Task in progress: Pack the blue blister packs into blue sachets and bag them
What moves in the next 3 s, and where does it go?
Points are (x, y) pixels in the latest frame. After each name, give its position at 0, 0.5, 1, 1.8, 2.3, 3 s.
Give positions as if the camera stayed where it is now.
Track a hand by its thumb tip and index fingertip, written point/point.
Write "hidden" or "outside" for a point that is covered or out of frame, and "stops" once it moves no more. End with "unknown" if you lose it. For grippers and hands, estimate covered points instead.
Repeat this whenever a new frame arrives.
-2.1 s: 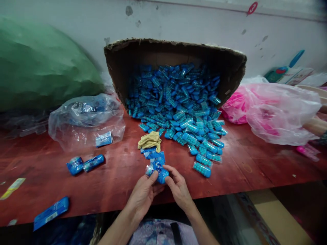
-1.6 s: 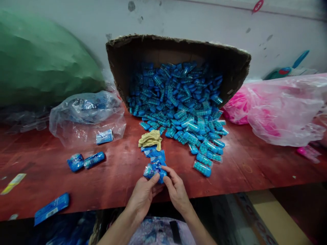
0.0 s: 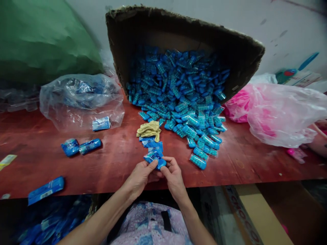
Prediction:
left hand: (159, 161)/(162, 166) (160, 163)/(162, 164) (155, 156)/(159, 160) (156, 158)/(157, 157) (156, 157)/(158, 160) (158, 158)/(160, 160)

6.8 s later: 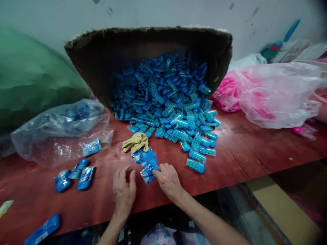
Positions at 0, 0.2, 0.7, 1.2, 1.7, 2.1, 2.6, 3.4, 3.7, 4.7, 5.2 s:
blue blister pack: (195, 166) (195, 166) (195, 166) (195, 166) (195, 166) (195, 166) (195, 166) (179, 171) (176, 173) (174, 170) (161, 184)
blue printed sachet: (149, 173) (148, 175) (150, 173) (148, 175) (146, 182) (146, 182) (149, 176) (144, 180) (145, 181) (147, 182) (147, 178)
left hand: (133, 173)/(132, 168) (135, 167)/(131, 158) (133, 144)/(133, 139) (131, 185)/(127, 178) (146, 184)/(148, 180) (146, 177)/(147, 177) (148, 175)/(150, 177) (141, 177)/(143, 183) (140, 176)/(144, 183) (142, 179)/(143, 186) (142, 178)/(145, 182)
right hand: (156, 174)/(157, 176) (152, 174)/(153, 170) (140, 145)/(137, 142) (155, 176)/(153, 175) (151, 184)/(149, 174) (150, 178)/(154, 186) (154, 173)/(156, 182) (176, 173)/(172, 168) (153, 182)/(150, 170) (175, 174)/(171, 165) (163, 187)/(156, 177)

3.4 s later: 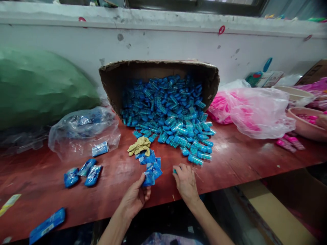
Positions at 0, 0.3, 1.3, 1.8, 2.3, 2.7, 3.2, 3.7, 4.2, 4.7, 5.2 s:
blue blister pack: (180, 171) (177, 170) (176, 170) (165, 176) (163, 178) (162, 177) (157, 180) (156, 179) (154, 184) (155, 183) (108, 172)
blue printed sachet: (148, 178) (149, 178) (150, 180) (150, 177) (149, 177) (151, 176) (148, 177) (150, 174) (151, 179) (153, 179) (106, 172)
left hand: (146, 175)/(147, 180) (146, 173)/(148, 180) (146, 176)/(148, 183) (147, 176)/(149, 180) (146, 175)/(148, 177) (146, 173)/(147, 177) (150, 175)/(150, 173) (153, 175)/(156, 177) (152, 179)/(156, 176) (156, 182)/(161, 184) (107, 177)/(117, 171)
right hand: (177, 173)/(174, 169) (157, 177)/(155, 167) (176, 175)/(172, 167) (166, 182)/(161, 172) (164, 184)/(157, 178) (165, 184)/(158, 177) (160, 188)/(154, 178) (157, 190)/(156, 177) (154, 203)/(153, 170) (155, 199)/(153, 171) (158, 176)/(156, 166)

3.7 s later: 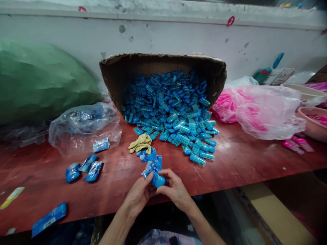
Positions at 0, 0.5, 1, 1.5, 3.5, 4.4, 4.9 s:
blue blister pack: (157, 178) (155, 183) (156, 182) (108, 170) stops
blue printed sachet: (151, 173) (152, 178) (154, 178) (107, 169) stops
left hand: (154, 174)/(157, 176) (153, 178)/(157, 175) (156, 181)/(161, 183) (107, 174)/(117, 169) unknown
right hand: (158, 189)/(157, 176) (155, 202)/(154, 169) (156, 199)/(154, 169) (159, 175)/(157, 164) (158, 169)/(158, 169) (160, 164)/(158, 166) (159, 167)/(159, 168)

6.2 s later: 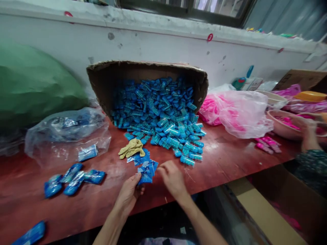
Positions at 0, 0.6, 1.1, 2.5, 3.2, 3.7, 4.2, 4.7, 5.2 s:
blue blister pack: (187, 161) (187, 161) (187, 161) (156, 170) (154, 172) (152, 173) (152, 174) stops
blue printed sachet: (145, 175) (143, 177) (145, 179) (143, 177) (136, 175) stops
right hand: (163, 167)/(164, 171) (170, 162)/(169, 159) (148, 177)/(148, 170) (160, 166)/(160, 161) (157, 173)/(160, 168) (155, 177)/(159, 172) stops

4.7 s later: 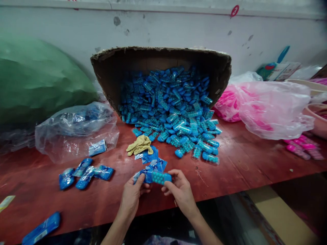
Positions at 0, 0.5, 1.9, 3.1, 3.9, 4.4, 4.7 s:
blue blister pack: (161, 178) (161, 180) (157, 169) (117, 168) stops
blue printed sachet: (144, 177) (143, 178) (152, 168) (116, 167) stops
left hand: (147, 174)/(145, 178) (147, 175)/(145, 177) (158, 167)/(160, 165) unknown
right hand: (165, 181)/(167, 175) (165, 182)/(168, 176) (162, 172)/(163, 165) (160, 170)/(158, 161) (158, 165)/(156, 165) (156, 163)/(158, 165) (158, 161)/(160, 166)

